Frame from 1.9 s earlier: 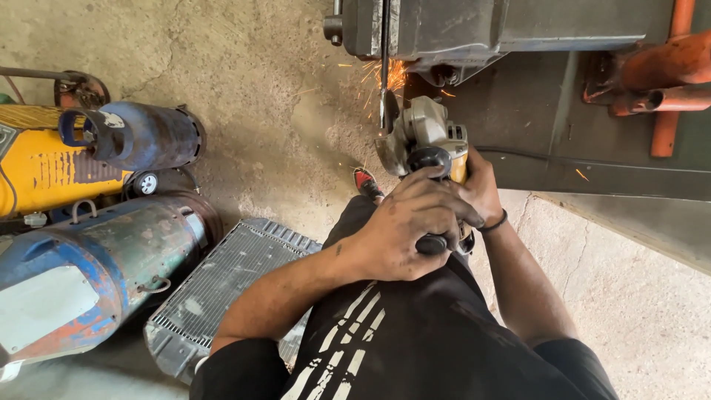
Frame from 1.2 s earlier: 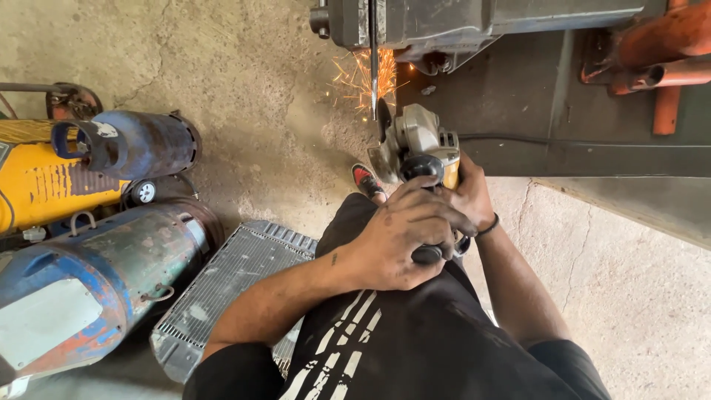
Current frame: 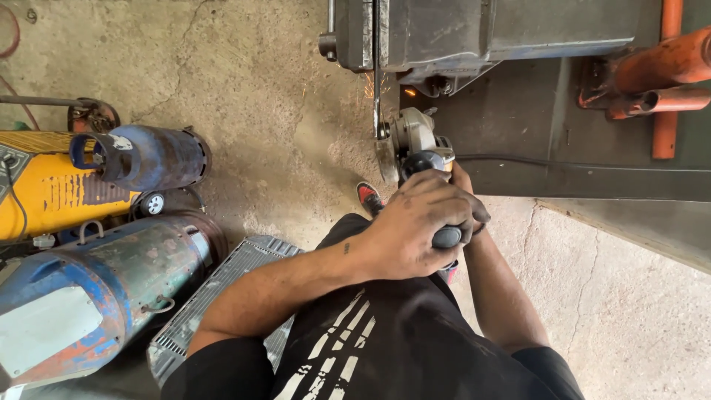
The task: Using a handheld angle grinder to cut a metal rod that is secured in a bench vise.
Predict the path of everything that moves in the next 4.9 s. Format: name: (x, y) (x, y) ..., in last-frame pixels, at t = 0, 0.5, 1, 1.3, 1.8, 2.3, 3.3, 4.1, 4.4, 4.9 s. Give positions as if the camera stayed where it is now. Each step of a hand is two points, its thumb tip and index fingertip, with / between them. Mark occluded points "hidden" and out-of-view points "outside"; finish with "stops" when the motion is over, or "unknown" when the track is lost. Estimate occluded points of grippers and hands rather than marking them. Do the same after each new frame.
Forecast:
yellow and silver angle grinder: (422, 150) (430, 196) (438, 246) (422, 250) (357, 223) (338, 207) (340, 194) (340, 183) stops
left hand: (466, 246)/(468, 231) (426, 323)/(422, 317) (340, 350)/(374, 287) (360, 301)/(375, 254) (288, 232)/(329, 209) (288, 212)/(320, 201) (289, 203)/(321, 194) (289, 194)/(321, 188) (287, 187)/(325, 179) (287, 192)/(327, 182)
right hand: (435, 188)/(446, 175) (428, 238)/(441, 213) (425, 278)/(471, 250) (415, 281)/(462, 251) (334, 238)/(384, 242) (297, 203)/(354, 216) (312, 200)/(357, 200) (310, 194)/(356, 189) (305, 189)/(355, 179) (307, 196)/(354, 184)

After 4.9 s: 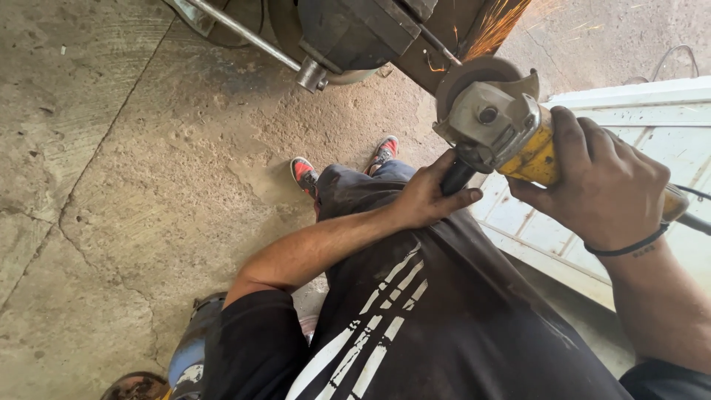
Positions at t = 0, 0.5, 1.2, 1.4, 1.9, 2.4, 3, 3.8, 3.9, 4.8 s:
yellow and silver angle grinder: (508, 131) (515, 135) (495, 169) (482, 172) (408, 152) (414, 140) (411, 124) (417, 121) stops
left hand: (477, 194)/(474, 154) (482, 196)/(479, 161) (449, 215)/(447, 180) (434, 213)/(441, 179) (356, 165)/(377, 135) (348, 143)/(376, 118) (347, 131)/(373, 108) (348, 128)/(376, 103) (350, 130)/(375, 105) (353, 134)/(378, 111)
right hand: (508, 172)/(560, 109) (513, 169)/(565, 115) (488, 198)/(543, 160) (457, 211)/(518, 162) (367, 183)/(445, 162) (378, 162)/(454, 160) (374, 149)/(450, 143) (379, 145)/(459, 134) (382, 142)/(461, 133) (387, 146)/(469, 129)

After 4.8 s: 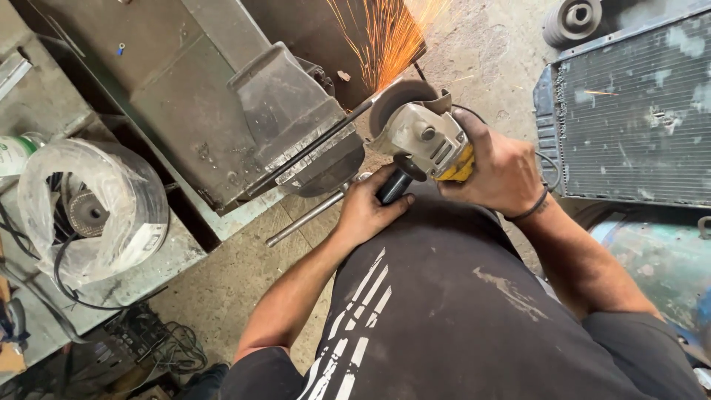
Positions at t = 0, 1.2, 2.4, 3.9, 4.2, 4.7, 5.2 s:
yellow and silver angle grinder: (430, 141) (438, 136) (443, 131) (432, 137) (433, 136) (437, 137) (433, 150)
left hand: (414, 200)/(406, 168) (429, 197)/(418, 166) (432, 201)/(423, 173) (418, 199)/(408, 167) (418, 199)/(408, 168) (419, 199)/(410, 167) (411, 223)/(400, 189)
right hand: (436, 179)/(459, 112) (455, 175)/(468, 103) (457, 174)/(475, 94) (444, 177)/(463, 108) (443, 175)/(462, 107) (449, 181)/(469, 106) (446, 199)/(464, 123)

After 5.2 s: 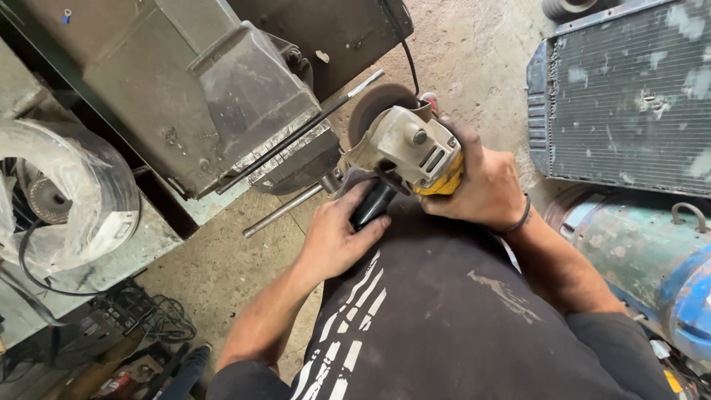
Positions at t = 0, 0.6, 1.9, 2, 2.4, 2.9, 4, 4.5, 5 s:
yellow and silver angle grinder: (414, 149) (402, 142) (405, 139) (402, 139) (411, 133) (413, 131) (437, 135) (396, 147) (401, 140)
left hand: (389, 227)/(379, 190) (378, 237)/(374, 194) (379, 233)/(376, 197) (380, 231)/(376, 197) (386, 226)/(382, 187) (390, 231)/(383, 188) (405, 216)/(396, 172) (375, 234)/(366, 195) (378, 229)/(369, 188)
right hand: (426, 199)/(447, 122) (418, 200)/(432, 112) (421, 198)/(433, 108) (424, 197)/(434, 110) (424, 194)/(439, 103) (433, 193)/(438, 99) (446, 186)/(470, 110) (402, 195)/(423, 110) (404, 185)/(428, 103)

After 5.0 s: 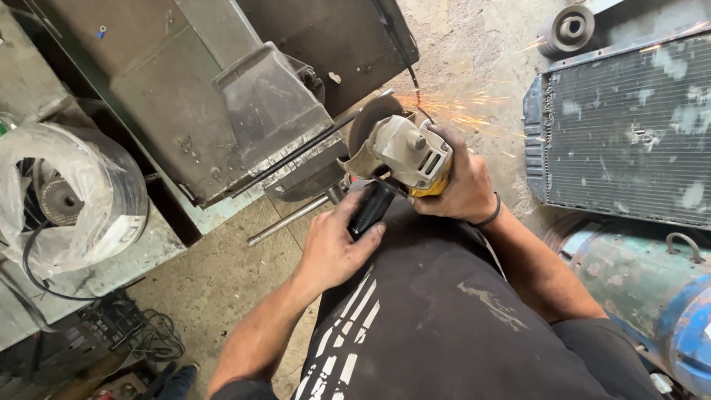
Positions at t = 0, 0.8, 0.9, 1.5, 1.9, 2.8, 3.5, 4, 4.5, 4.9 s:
yellow and silver angle grinder: (408, 153) (407, 154) (409, 153) (404, 156) (413, 152) (401, 159) (399, 161) (406, 156) (444, 150) (445, 142)
left hand: (384, 236)/(376, 197) (383, 237)/(375, 198) (386, 234)/(379, 197) (386, 243)/(374, 207) (392, 235)/(381, 197) (386, 246)/(371, 210) (386, 246)/(371, 211) (391, 243)/(377, 207) (422, 205)/(409, 179) (439, 182)/(423, 168)
right hand: (409, 197)/(433, 121) (412, 200)/(431, 126) (413, 198)/(435, 123) (409, 201)/(427, 126) (415, 197)/(436, 125) (407, 205)/(422, 131) (404, 203)/(417, 126) (407, 199)/(427, 126) (443, 187)/(474, 123) (440, 186)/(463, 109)

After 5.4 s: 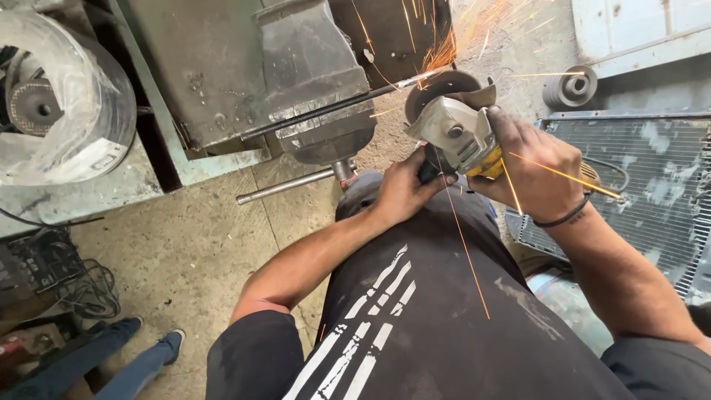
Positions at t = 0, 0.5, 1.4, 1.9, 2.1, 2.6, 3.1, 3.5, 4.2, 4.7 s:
yellow and silver angle grinder: (469, 140) (461, 139) (472, 136) (470, 137) (466, 138) (456, 140) (458, 140) (456, 141) (583, 142) (555, 36)
left hand: (451, 179)/(437, 159) (449, 179)/(431, 162) (457, 177)/(438, 161) (459, 176)/(439, 161) (459, 176)/(438, 162) (452, 179)/(429, 165) (454, 180)/(431, 167) (455, 178)/(433, 165) (547, 176)/(527, 156) (561, 113)/(513, 81)
right hand: (464, 168)/(495, 108) (452, 176)/(488, 109) (459, 176)/(497, 109) (457, 176)/(496, 110) (454, 177)/(488, 111) (444, 178)/(474, 114) (448, 175)/(477, 114) (447, 178)/(478, 113) (562, 192)/(606, 132) (586, 95)/(597, 37)

